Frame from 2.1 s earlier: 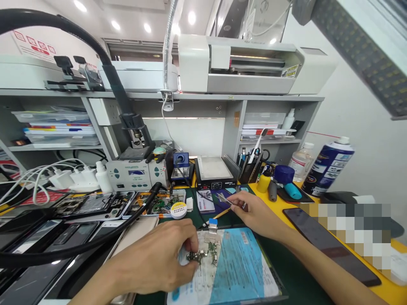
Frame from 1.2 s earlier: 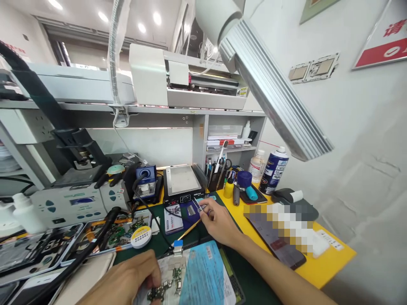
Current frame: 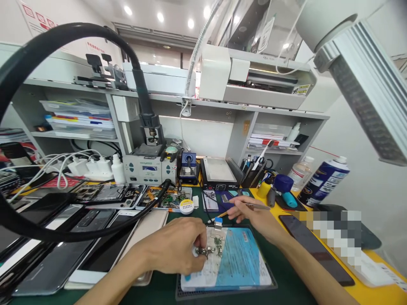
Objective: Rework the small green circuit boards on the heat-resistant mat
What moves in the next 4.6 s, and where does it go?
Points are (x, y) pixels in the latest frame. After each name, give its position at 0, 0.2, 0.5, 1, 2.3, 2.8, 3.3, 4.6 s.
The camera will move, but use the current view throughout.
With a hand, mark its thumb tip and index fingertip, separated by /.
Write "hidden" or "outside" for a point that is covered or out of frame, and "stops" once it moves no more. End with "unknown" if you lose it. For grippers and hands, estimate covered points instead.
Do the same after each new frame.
metal tweezers: (249, 205) (240, 219) (235, 219) (224, 217) (248, 204) (253, 199) (252, 198) (259, 178)
gold-handled precision knife: (220, 215) (220, 215) (220, 215) (220, 215) (220, 215) (220, 215) (220, 215) (234, 212)
small green circuit board with blue-tipped connector: (218, 240) (218, 240) (219, 240) (216, 233) (199, 228) (200, 229) (203, 229) (205, 228)
left hand: (203, 259)/(201, 251) (201, 261)/(200, 252) (201, 259)/(202, 249) (208, 219)/(205, 215) (191, 230)/(192, 224) (195, 233)/(193, 229) (192, 228)/(193, 218) (236, 219)/(230, 212)
right hand: (234, 200)/(229, 204) (220, 220)/(219, 215) (214, 223)/(214, 217) (204, 220)/(200, 214) (229, 198)/(227, 197) (233, 194)/(232, 193) (232, 192)/(226, 190) (244, 178)/(241, 179)

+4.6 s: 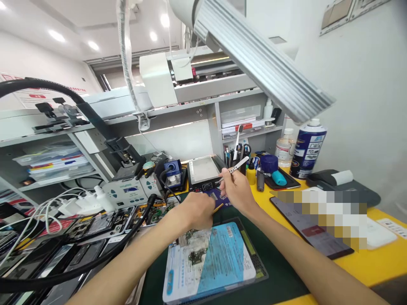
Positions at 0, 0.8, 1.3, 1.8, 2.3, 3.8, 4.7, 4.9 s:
metal tweezers: (234, 168) (207, 207) (209, 213) (213, 223) stops
gold-handled precision knife: (216, 209) (168, 220) (160, 226) (150, 231) (156, 238) (154, 240) stops
left hand: (218, 216)/(213, 210) (177, 223)/(172, 234) (174, 239)/(175, 242) (173, 249)/(175, 247) (176, 257)/(177, 260) (175, 259)/(173, 260) (175, 255)/(174, 256) (175, 254)/(174, 255)
right hand: (218, 173)/(218, 173) (197, 221)/(210, 234) (198, 234)/(204, 240) (195, 254)/(197, 254) (194, 253)/(196, 255) (194, 250)/(197, 256) stops

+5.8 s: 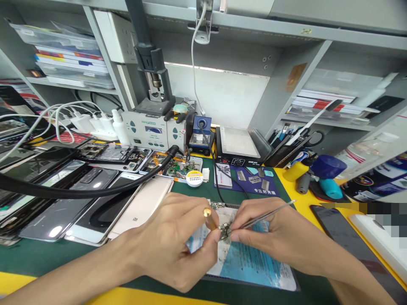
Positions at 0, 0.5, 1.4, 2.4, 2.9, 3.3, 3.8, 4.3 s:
left hand: (211, 233)/(214, 239) (211, 234)/(214, 238) (212, 232)/(215, 236) (211, 233)/(217, 237) (213, 232)/(217, 238) (213, 234)/(216, 240) (215, 233)/(219, 238) (214, 229)/(217, 232)

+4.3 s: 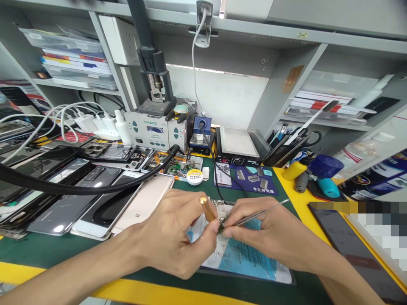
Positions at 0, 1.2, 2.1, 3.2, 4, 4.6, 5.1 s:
metal tweezers: (254, 215) (253, 217) (257, 209) (252, 206) (251, 202) (256, 198) (255, 200)
gold-handled precision knife: (209, 210) (210, 212) (199, 199) (201, 196) (210, 205) (210, 207) (209, 209)
left hand: (213, 223)/(216, 226) (212, 225)/(214, 229) (209, 210)/(214, 212) (211, 206)/(214, 208) (217, 222)/(220, 223) (214, 222)/(213, 230) (214, 222)/(218, 225)
right hand: (225, 230)/(225, 237) (222, 229)/(223, 239) (229, 216)/(230, 225) (232, 221)/(233, 225) (232, 223)/(233, 221) (238, 222)/(238, 217) (239, 220)/(237, 217)

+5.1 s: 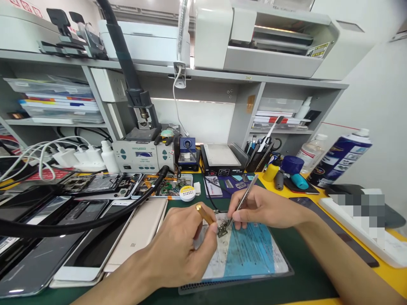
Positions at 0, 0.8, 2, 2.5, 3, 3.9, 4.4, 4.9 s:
metal tweezers: (243, 199) (242, 198) (242, 202) (243, 195) (241, 200) (258, 214) stops
gold-handled precision knife: (206, 215) (203, 210) (206, 207) (204, 212) (208, 219) (202, 222) stops
right hand: (233, 219)/(232, 219) (231, 221)/(231, 221) (226, 225)/(227, 225) (228, 221)/(230, 223) (227, 218)/(227, 218) (235, 223)/(232, 224) stops

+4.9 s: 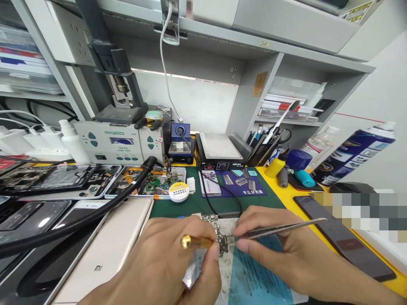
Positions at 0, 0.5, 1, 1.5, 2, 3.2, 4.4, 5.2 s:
metal tweezers: (276, 230) (273, 225) (268, 216) (267, 216) (268, 217) stops
gold-handled precision knife: (199, 242) (199, 240) (199, 238) (199, 236) (199, 236) (198, 238) (199, 241) (194, 234)
small dark green circuit board: (223, 243) (222, 244) (222, 244) (222, 244) (221, 244) (225, 245) (225, 251) (226, 251)
right hand: (239, 240)/(236, 244) (239, 236)/(235, 238) (237, 234)/(235, 232) (236, 234)/(234, 232) (236, 234)/(235, 236) (239, 235)/(238, 238) (239, 233)/(241, 241) (241, 235)/(241, 244)

